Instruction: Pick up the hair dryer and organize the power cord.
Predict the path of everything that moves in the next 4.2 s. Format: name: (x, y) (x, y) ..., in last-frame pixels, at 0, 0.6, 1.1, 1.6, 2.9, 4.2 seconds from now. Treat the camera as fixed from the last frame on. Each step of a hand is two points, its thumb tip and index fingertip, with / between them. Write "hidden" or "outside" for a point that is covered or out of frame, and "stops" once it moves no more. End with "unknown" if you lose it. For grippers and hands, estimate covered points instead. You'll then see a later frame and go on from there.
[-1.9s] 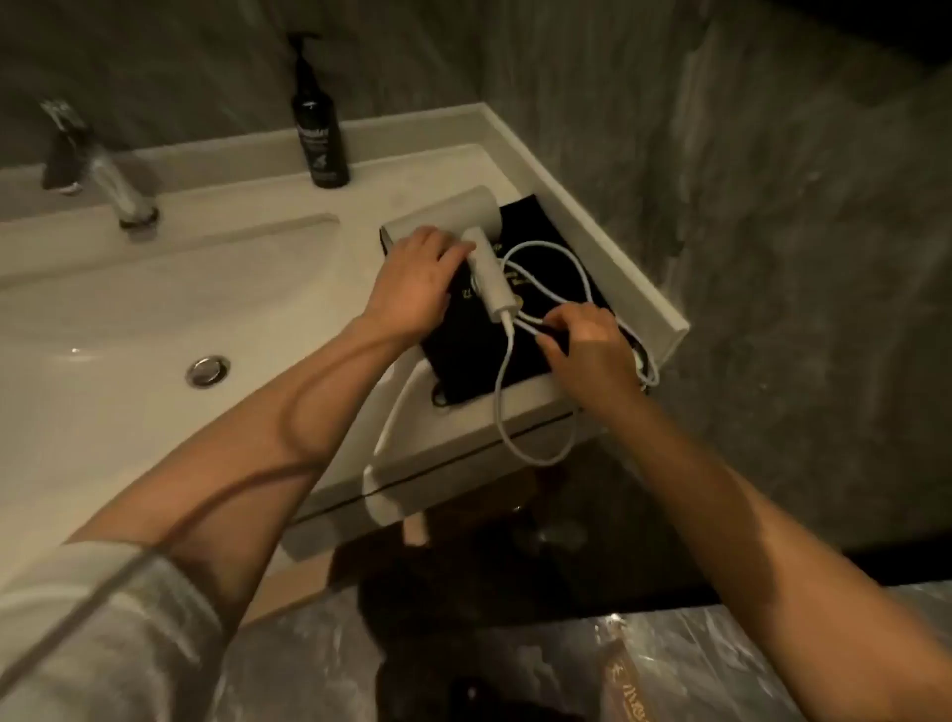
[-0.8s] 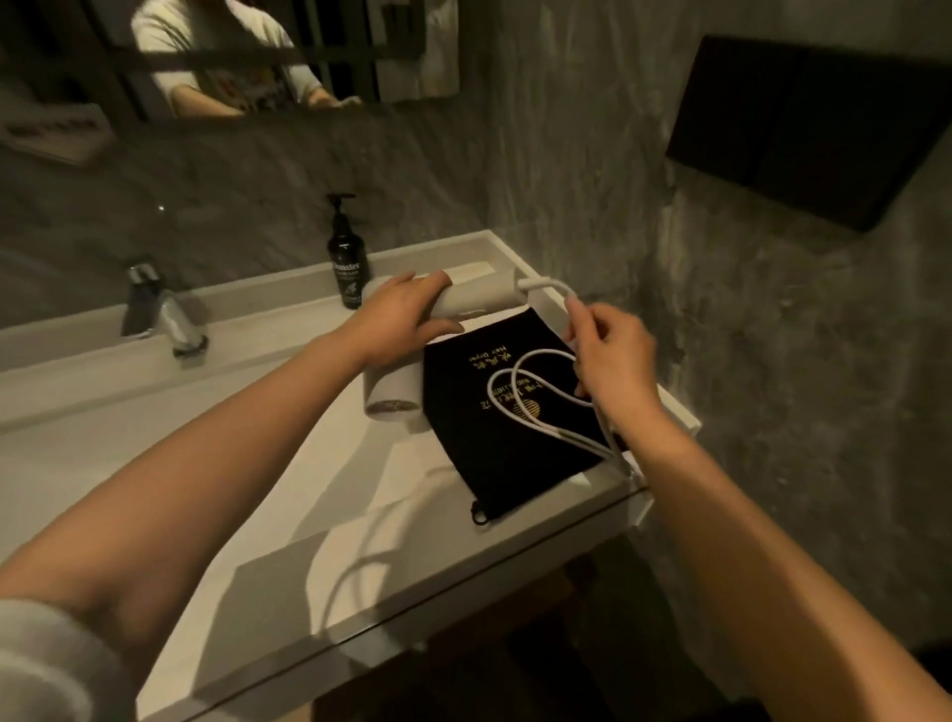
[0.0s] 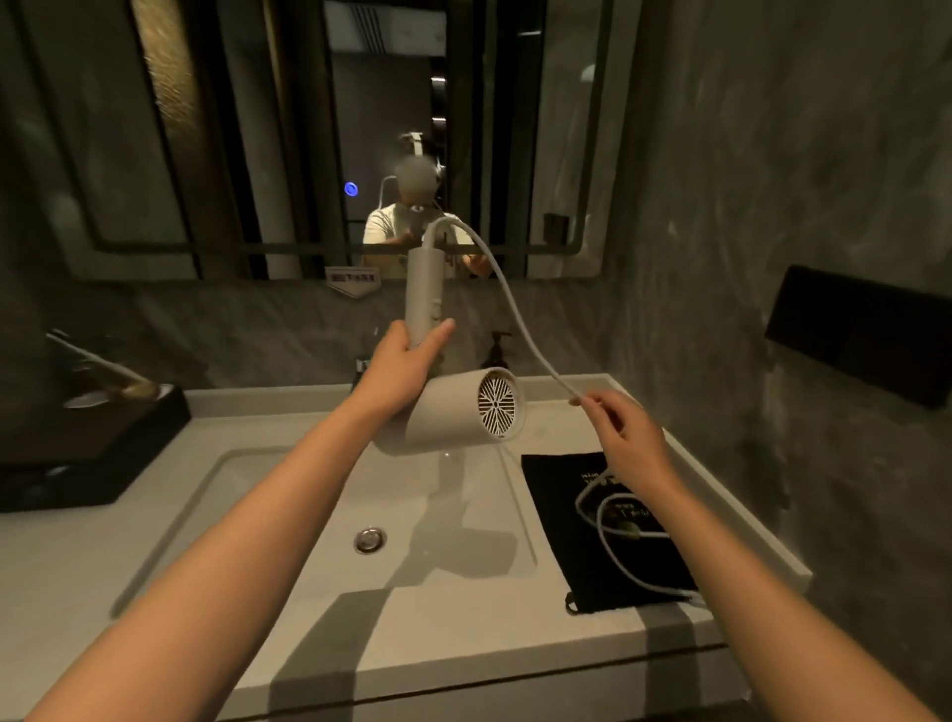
white hair dryer with power cord: (434, 380) (379, 385) (388, 364) (393, 331) (411, 308) (380, 298)
left hand: (447, 318)/(431, 328) (416, 371)/(413, 318) (430, 359)/(444, 304) (399, 316)/(374, 304) (432, 304)/(386, 247) (396, 286)/(349, 244)
right hand: (582, 401)/(569, 405) (448, 325)/(446, 271) (459, 344)/(465, 309) (492, 305)/(491, 301) (491, 241)/(490, 233) (485, 225)/(482, 221)

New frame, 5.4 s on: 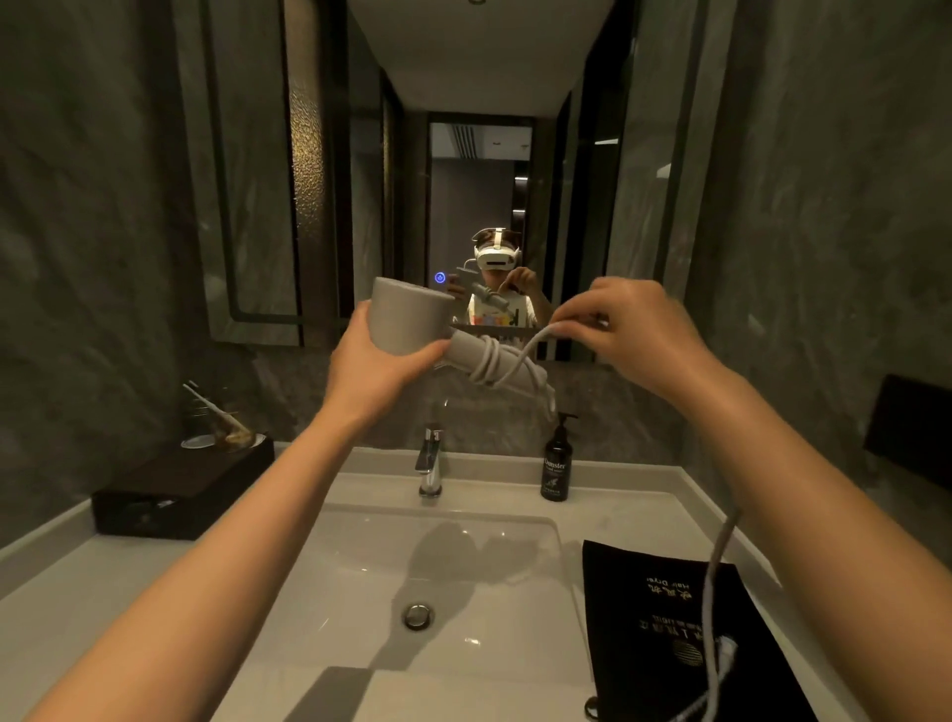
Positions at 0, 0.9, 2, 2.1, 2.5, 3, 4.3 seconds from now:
white hair dryer with power cord: (434, 342) (397, 293) (435, 304) (426, 308) (407, 312) (460, 384) (423, 362)
left hand: (446, 340)/(395, 298) (393, 271)/(342, 288) (429, 288)/(408, 302) (427, 288)/(388, 287) (427, 309)/(361, 287) (471, 368)/(446, 334) (439, 360)/(384, 319)
right hand: (552, 322)/(549, 310) (524, 387)/(513, 380) (529, 380)/(507, 377) (530, 385)/(510, 379) (534, 370)/(520, 364) (530, 322)/(519, 318) (520, 349)/(520, 346)

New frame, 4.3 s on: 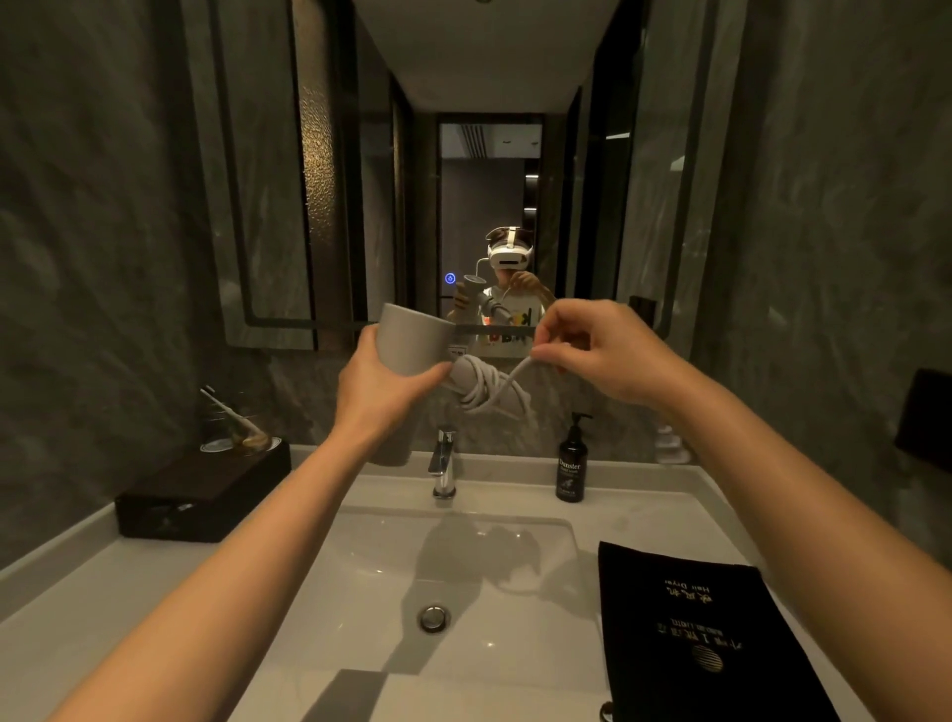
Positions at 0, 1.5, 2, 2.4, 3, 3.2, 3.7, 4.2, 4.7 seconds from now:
white hair dryer with power cord: (431, 365) (426, 388) (449, 400) (458, 405) (476, 540) (494, 545) (519, 523) (503, 521) (483, 515)
left hand: (447, 362)/(392, 322) (436, 377)/(392, 344) (458, 389)/(419, 360) (403, 359)/(443, 362) (562, 494)/(555, 500) (579, 473)/(572, 485) (569, 431)/(564, 441) (545, 428)/(539, 442) (545, 453)/(535, 450)
right hand: (529, 349)/(529, 346) (582, 381)/(563, 367) (574, 361)/(556, 386) (568, 371)/(564, 396) (531, 439)/(538, 431) (543, 420)/(554, 405) (591, 371)/(593, 332) (589, 374)/(579, 357) (573, 385)/(591, 383)

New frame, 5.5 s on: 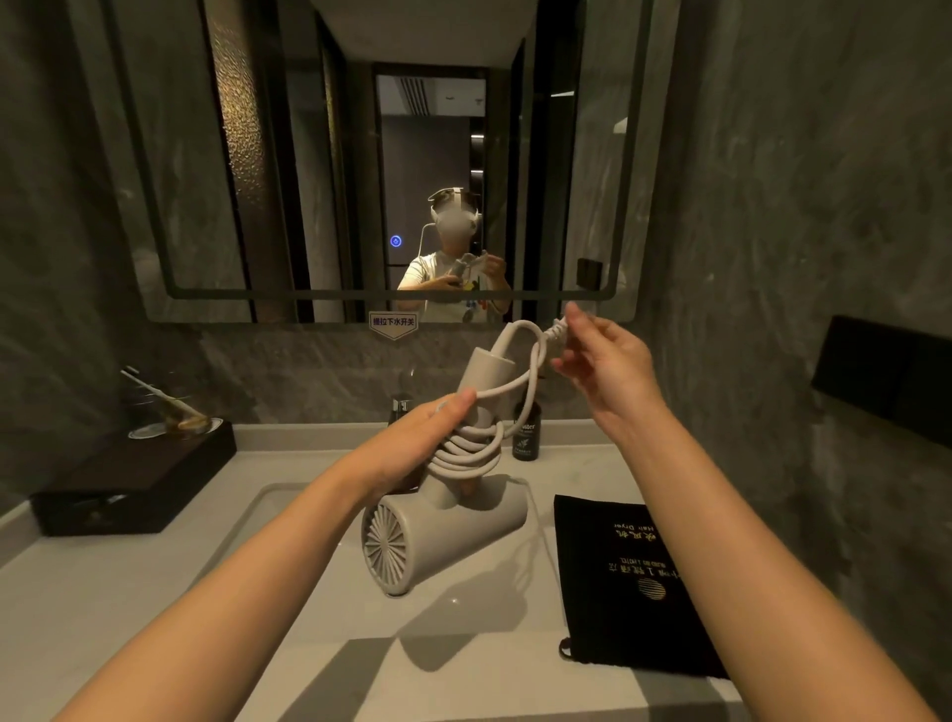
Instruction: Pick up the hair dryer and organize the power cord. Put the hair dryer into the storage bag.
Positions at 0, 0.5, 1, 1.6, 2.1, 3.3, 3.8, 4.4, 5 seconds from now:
white hair dryer with power cord: (449, 499) (421, 505) (454, 455) (474, 431) (535, 430) (775, 602) (715, 645) (649, 669) (658, 619)
black drawstring storage bag: (643, 585) (643, 585) (643, 585) (643, 585) (643, 585) (651, 582) (648, 579) (684, 597) (660, 576)
left hand: (475, 393)/(498, 421) (473, 409)/(482, 446) (518, 501)/(501, 455) (523, 456)/(506, 407) (532, 420)/(502, 398) (651, 652)/(648, 641) (629, 570)/(630, 567) (637, 546)/(639, 547) (643, 558)/(647, 556)
right hand: (567, 312)/(558, 320) (554, 356)/(565, 333) (517, 407)/(524, 458) (523, 469)/(551, 488) (567, 521)/(584, 482) (770, 699)/(793, 663) outside/(757, 704) outside (672, 686)/(684, 647)

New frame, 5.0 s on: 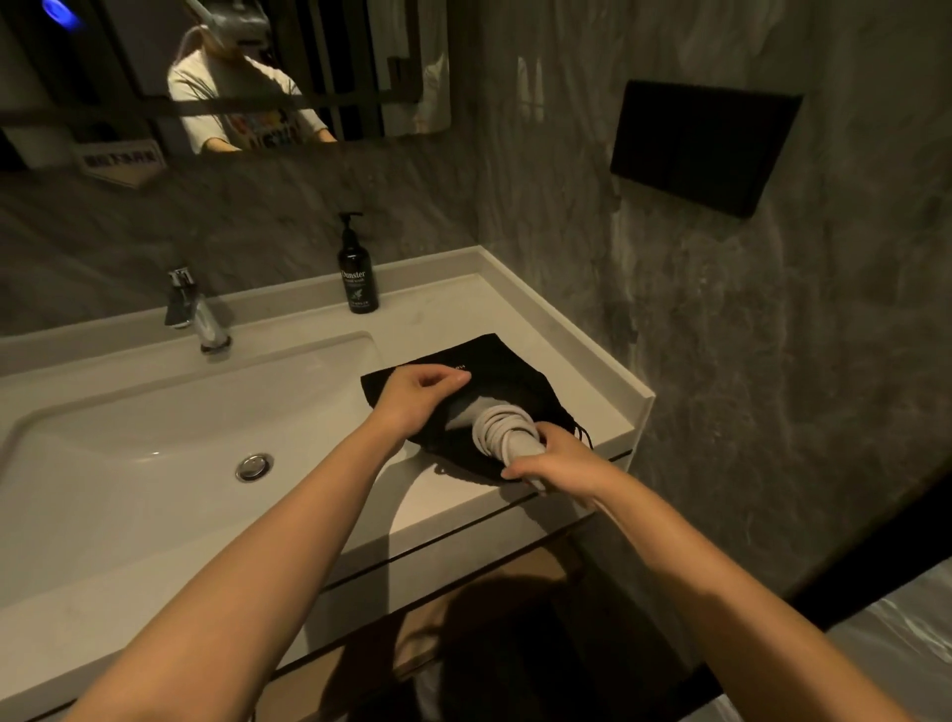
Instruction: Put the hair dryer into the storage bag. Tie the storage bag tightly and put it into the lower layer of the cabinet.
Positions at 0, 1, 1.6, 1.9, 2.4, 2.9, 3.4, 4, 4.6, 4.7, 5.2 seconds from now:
white hair dryer with power cord: (491, 423) (492, 423) (508, 438) (523, 449) (476, 421) (465, 330) hidden hidden hidden hidden hidden
black drawstring storage bag: (476, 387) (470, 391) (472, 391) (469, 399) (474, 385) (474, 352) (475, 340) (481, 327) (483, 369) stops
left hand: (468, 375)/(473, 373) (464, 381)/(471, 380) (488, 433)/(481, 416) (486, 475)/(449, 488) (435, 401)/(429, 427) (375, 242)/(391, 258) (390, 105)/(414, 125) (466, 43)/(475, 66) (406, 20)/(429, 37) (397, 37)/(419, 57) (477, 312)/(464, 278)
right hand: (501, 472)/(512, 439) (514, 467)/(529, 447) (532, 421)/(539, 418) (568, 415)/(578, 399) (583, 367)/(574, 382) (578, 253)/(568, 268) (556, 129)/(535, 152) outside/(458, 26) (426, 208)/(418, 216) (425, 202)/(418, 230) (476, 142)/(472, 169)

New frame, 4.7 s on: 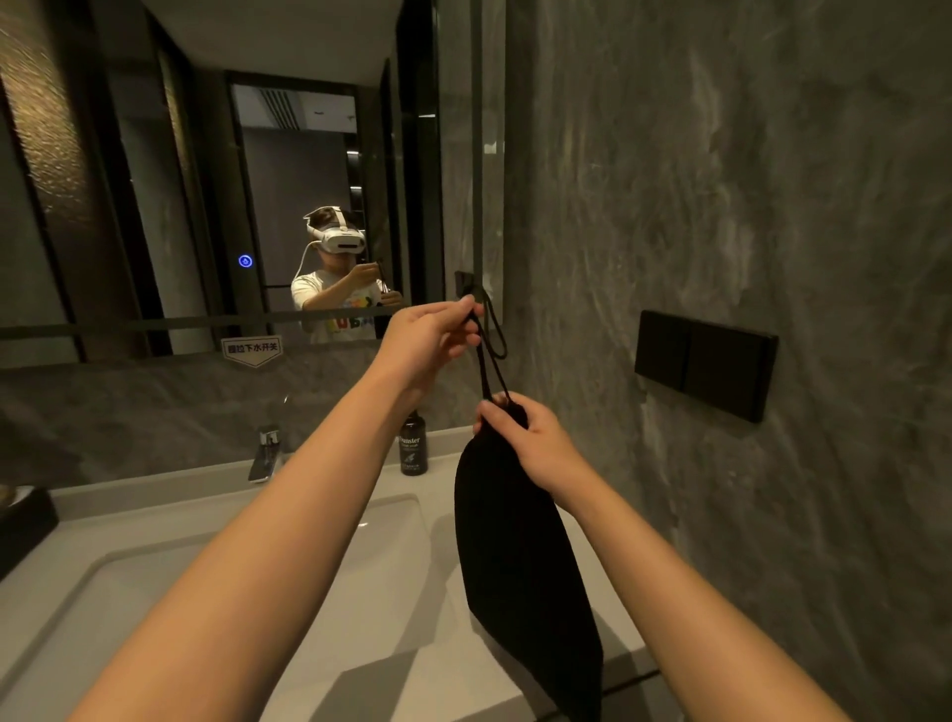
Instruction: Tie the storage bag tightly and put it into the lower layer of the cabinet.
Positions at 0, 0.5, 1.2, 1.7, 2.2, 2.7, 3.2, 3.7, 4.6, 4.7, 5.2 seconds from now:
black drawstring storage bag: (525, 558) (529, 550) (532, 687) outside outside outside outside outside outside outside outside
left hand: (472, 302)/(486, 313) (520, 496)/(510, 460) (528, 664)/(519, 592) outside outside outside outside outside outside outside outside
right hand: (482, 404)/(475, 422) (523, 362)/(520, 383) (544, 442)/(534, 463) outside outside outside outside outside outside outside outside

